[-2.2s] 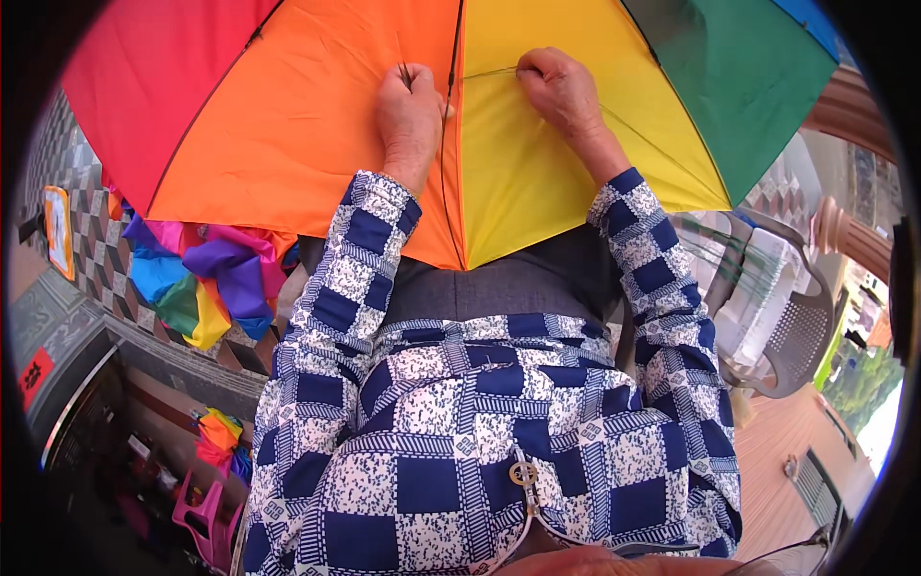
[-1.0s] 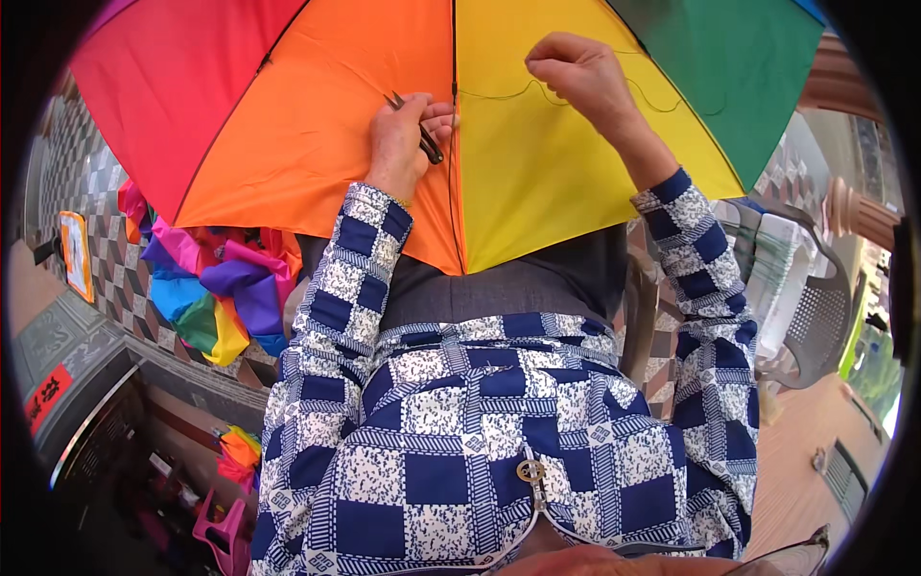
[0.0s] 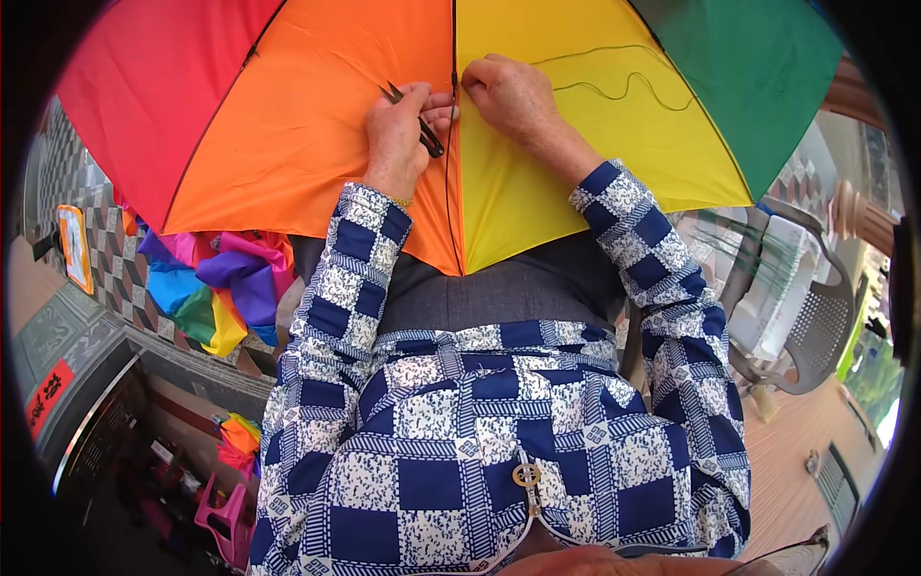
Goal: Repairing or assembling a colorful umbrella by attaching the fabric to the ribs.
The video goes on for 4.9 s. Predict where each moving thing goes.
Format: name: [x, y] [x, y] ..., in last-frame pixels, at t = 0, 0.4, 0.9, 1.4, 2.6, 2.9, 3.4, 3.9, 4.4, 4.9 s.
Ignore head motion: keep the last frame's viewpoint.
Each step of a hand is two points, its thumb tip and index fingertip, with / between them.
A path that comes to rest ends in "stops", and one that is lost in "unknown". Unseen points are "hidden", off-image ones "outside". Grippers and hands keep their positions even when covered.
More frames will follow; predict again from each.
black thread snips: [417, 122] [418, 103] [410, 105] [404, 100] [423, 95] [428, 93] [430, 90] [426, 91] [431, 91] [436, 89]
needle with green thread: [463, 84] [458, 86] [464, 82] [441, 80] [455, 80] [461, 82] [464, 84] [459, 77] [463, 77] [468, 78]
left hand: [422, 85]/[425, 88] [445, 80]/[441, 86] [431, 79]/[430, 85] [420, 80]/[423, 85] [440, 76]/[443, 85] [445, 77]/[447, 84] [455, 74]/[451, 80] [449, 73]/[449, 82] [451, 75]/[453, 85] [461, 74]/[461, 84]
right hand: [473, 82]/[471, 82] [465, 85]/[465, 80] [472, 84]/[476, 78] [464, 97]/[463, 97] [471, 97]/[472, 109] [471, 98]/[471, 108] [468, 101]/[468, 108] [467, 99]/[468, 106] [478, 90]/[475, 97] [481, 92]/[478, 98]

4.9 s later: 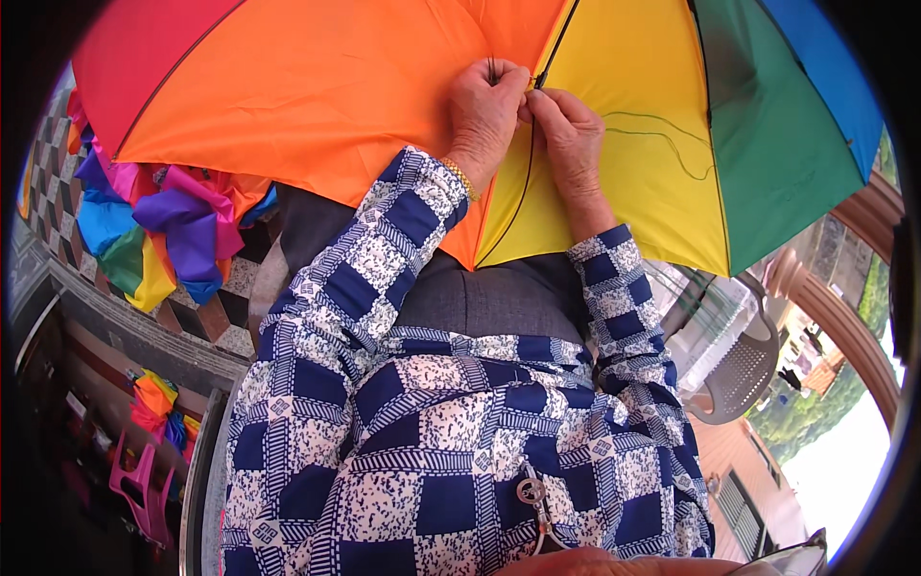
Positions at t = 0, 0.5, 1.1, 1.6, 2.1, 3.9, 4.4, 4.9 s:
rainbow umbrella: [521, 115] [502, 111] [502, 107] [504, 111] [504, 109] [493, 78] [486, 77] [500, 44]
black thread snips: [492, 75] [476, 69] [476, 65] [477, 65] [477, 65] [502, 74] [505, 36] [554, 72]
needle with green thread: [532, 78] [531, 104] [525, 77] [531, 80] [525, 71] hidden [618, 110] [551, 105]
left hand: [527, 70]/[521, 80] [512, 69]/[507, 78] [516, 68]/[508, 74] [515, 69]/[508, 75] [513, 70]/[506, 77] [505, 81]/[505, 66] [536, 51]/[527, 51] [564, 74]/[550, 71]
right hand: [535, 96]/[527, 99] [537, 106]/[537, 102] [537, 78]/[538, 73] [543, 93]/[541, 91] [531, 75]/[529, 70] unknown

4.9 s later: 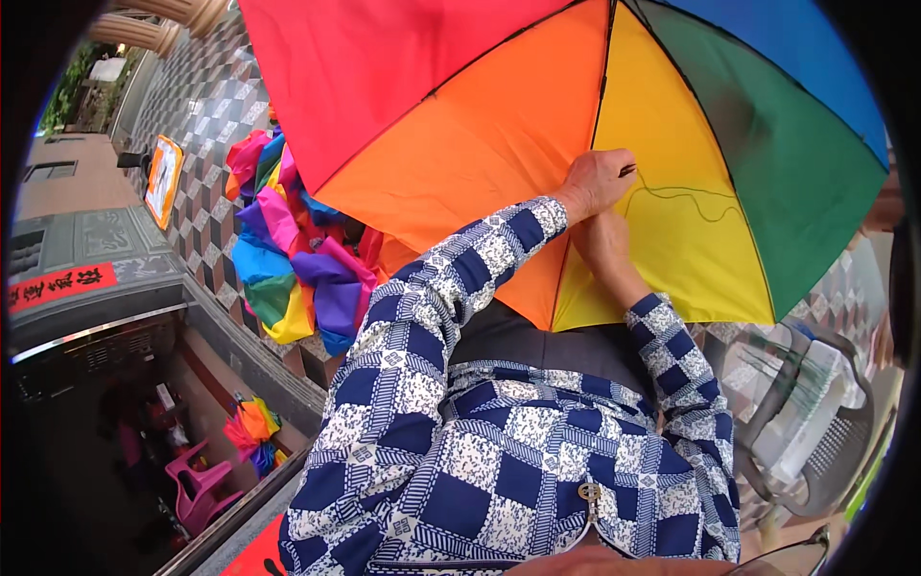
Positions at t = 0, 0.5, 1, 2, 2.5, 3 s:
rainbow umbrella: [583, 156] [588, 179] [593, 187] [546, 185] [543, 185] [571, 180]
black thread snips: [625, 171] [584, 143] [570, 145] [549, 172] [550, 170] [565, 163]
needle with green thread: [633, 202] [593, 203] [591, 166] hidden hidden [683, 197]
left hand: [631, 171]/[623, 171] [609, 151]/[604, 155] [599, 150]/[594, 155] [547, 174]/[539, 168] [547, 174]/[542, 164] [577, 173]/[570, 168]
right hand: [576, 219]/[584, 216] [598, 208]/[598, 202] [590, 176]/[590, 169] unknown

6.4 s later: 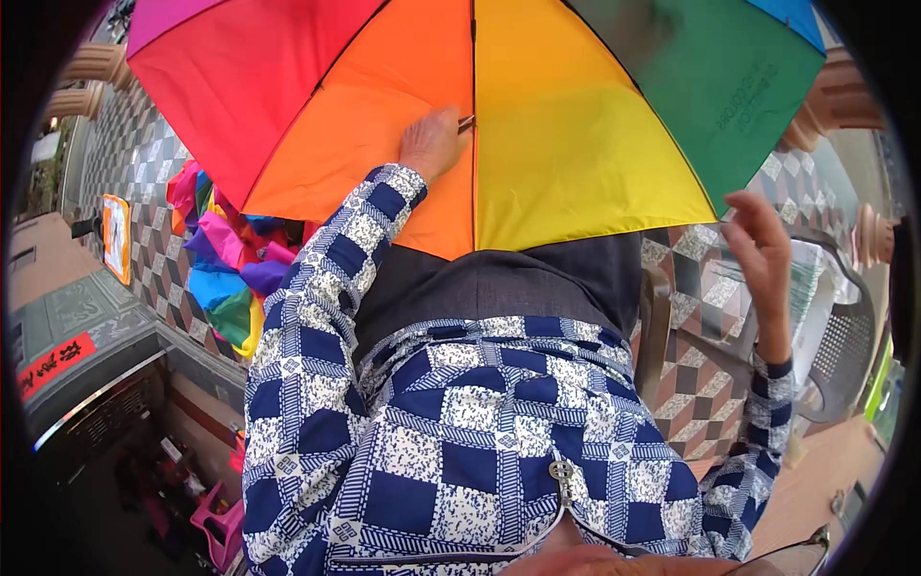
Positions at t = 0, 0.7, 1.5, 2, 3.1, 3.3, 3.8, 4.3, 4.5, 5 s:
rainbow umbrella: [475, 108] [510, 60] [546, 105] [514, 119] [506, 130] stops
black thread snips: [463, 125] [407, 92] [466, 141] [478, 84] [472, 73] [474, 68] [455, 75] [459, 73] [472, 69] [466, 75]
needle with green thread: hidden [609, 190] [689, 242] [542, 65] [509, 61] [508, 61] [489, 60] [491, 56] [506, 54] [625, 44]
left hand: [468, 129]/[456, 123] [410, 93]/[401, 87] [477, 152]/[464, 156] [499, 69]/[498, 75] [496, 61]/[498, 68] [498, 57]/[496, 67] [478, 61]/[476, 69] [480, 58]/[480, 67] [493, 55]/[493, 62] [483, 62]/[485, 73]
right hand: [739, 247]/[739, 214] [548, 230]/[552, 228] [643, 282]/[637, 272] [560, 66]/[553, 58] [515, 58]/[514, 59] [514, 60]/[514, 60] [531, 54]/[530, 52] [530, 56]/[528, 54] [521, 53]/[519, 49] [771, 49]/[762, 41]

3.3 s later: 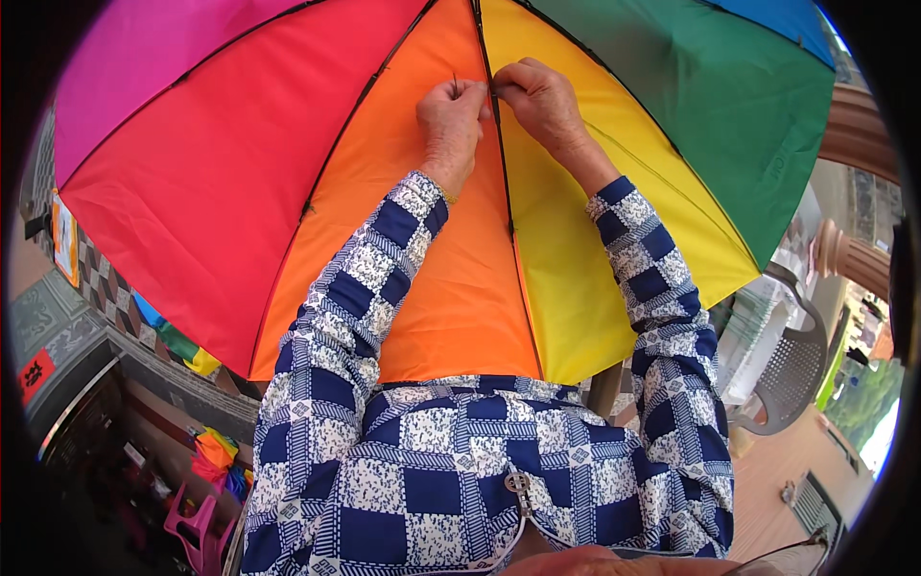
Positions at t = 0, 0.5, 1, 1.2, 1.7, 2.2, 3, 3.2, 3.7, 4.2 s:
black thread snips: [455, 92] [435, 99] [439, 97] [453, 93] [444, 98] [441, 96] [447, 99] stops
needle with green thread: [491, 86] [474, 87] [476, 83] [492, 81] [608, 74] [621, 105] [503, 77] [503, 75] [495, 83] [489, 80]
left hand: [482, 83]/[479, 93] [461, 86]/[458, 95] [464, 83]/[463, 94] [478, 81]/[477, 87] [464, 86]/[465, 97] [461, 87]/[462, 97] [471, 90]/[471, 100] stops
right hand: [498, 87]/[497, 86] [518, 83]/[516, 80] [516, 85]/[513, 82] [507, 81]/[505, 75] [758, 105]/[751, 95] [879, 215]/[881, 195] [512, 77]/[512, 72] [512, 75]/[511, 73] [504, 85]/[506, 82] [500, 82]/[497, 80]

